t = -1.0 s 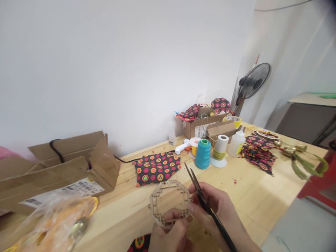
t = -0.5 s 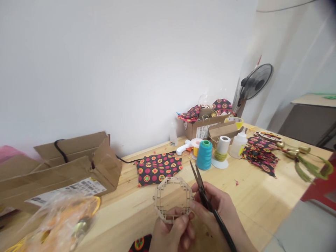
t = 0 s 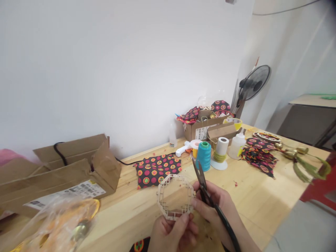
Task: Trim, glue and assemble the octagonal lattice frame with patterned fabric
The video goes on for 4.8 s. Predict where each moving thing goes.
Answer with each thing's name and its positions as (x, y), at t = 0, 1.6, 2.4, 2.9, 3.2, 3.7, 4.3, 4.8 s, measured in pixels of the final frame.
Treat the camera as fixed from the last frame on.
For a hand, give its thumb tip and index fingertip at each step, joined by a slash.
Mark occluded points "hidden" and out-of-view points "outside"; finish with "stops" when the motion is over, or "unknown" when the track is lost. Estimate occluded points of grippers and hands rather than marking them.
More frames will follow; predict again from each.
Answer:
octagonal wooden lattice frame: (176, 197) (183, 199) (171, 203) (163, 205) (163, 206) (159, 205) stops
black-handled scissors: (208, 197) (216, 194) (207, 197) (206, 204) (206, 203) (206, 202) (205, 203) (204, 204)
left hand: (194, 212)/(196, 220) (179, 212)/(184, 206) unknown
right hand: (188, 198)/(194, 192) (197, 200)/(200, 191) (194, 205)/(192, 195) (209, 209)/(202, 206) (205, 204)/(202, 206) (206, 205)/(200, 204) (205, 203)/(202, 204) (204, 207)/(201, 208)

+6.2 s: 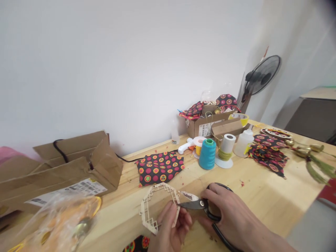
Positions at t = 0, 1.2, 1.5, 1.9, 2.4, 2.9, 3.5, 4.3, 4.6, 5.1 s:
left hand: (181, 203)/(182, 209) (180, 204)/(182, 210) (182, 204)/(185, 214) (181, 202)/(182, 210) (181, 203)/(185, 212) (179, 202)/(185, 211) (178, 202)/(185, 208) (182, 206)/(190, 215) (177, 202)/(184, 208) (177, 201)/(185, 207)
right hand: (207, 214)/(203, 208) (205, 206)/(201, 205) (205, 206)/(201, 206) (205, 207)/(201, 206) (205, 206)/(201, 204) (204, 205)/(201, 204) (206, 207)/(202, 206) (206, 204)/(202, 202) (206, 208)/(202, 206) (206, 209)/(201, 205)

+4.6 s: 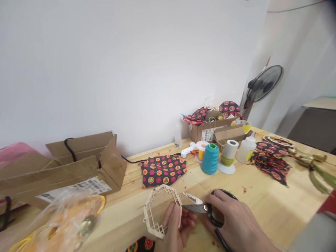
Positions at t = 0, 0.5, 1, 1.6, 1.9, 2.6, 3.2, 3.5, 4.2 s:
black-handled scissors: (209, 209) (209, 209) (216, 213) (205, 211) (204, 209) (203, 207) (204, 210) (204, 210) (202, 207)
left hand: (181, 203)/(187, 210) (181, 202)/(188, 209) (187, 208)/(196, 213) (182, 205)/(191, 209) (181, 202)/(189, 203) (181, 202)/(188, 204) (180, 205)/(185, 202) (182, 207)/(187, 208) (182, 205)/(186, 211)
right hand: (209, 212)/(205, 210) (209, 213)/(204, 209) (221, 228)/(209, 212) (205, 220)/(201, 213) stops

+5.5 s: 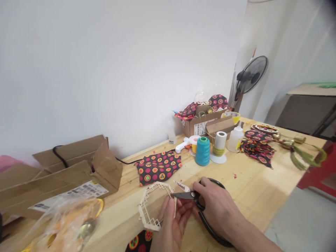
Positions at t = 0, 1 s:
octagonal wooden lattice frame: (158, 206) (169, 200)
black-handled scissors: (197, 197) (225, 189)
left hand: (174, 197)/(180, 205) (187, 195)/(195, 198)
right hand: (201, 204)/(196, 200) (232, 194)/(216, 185)

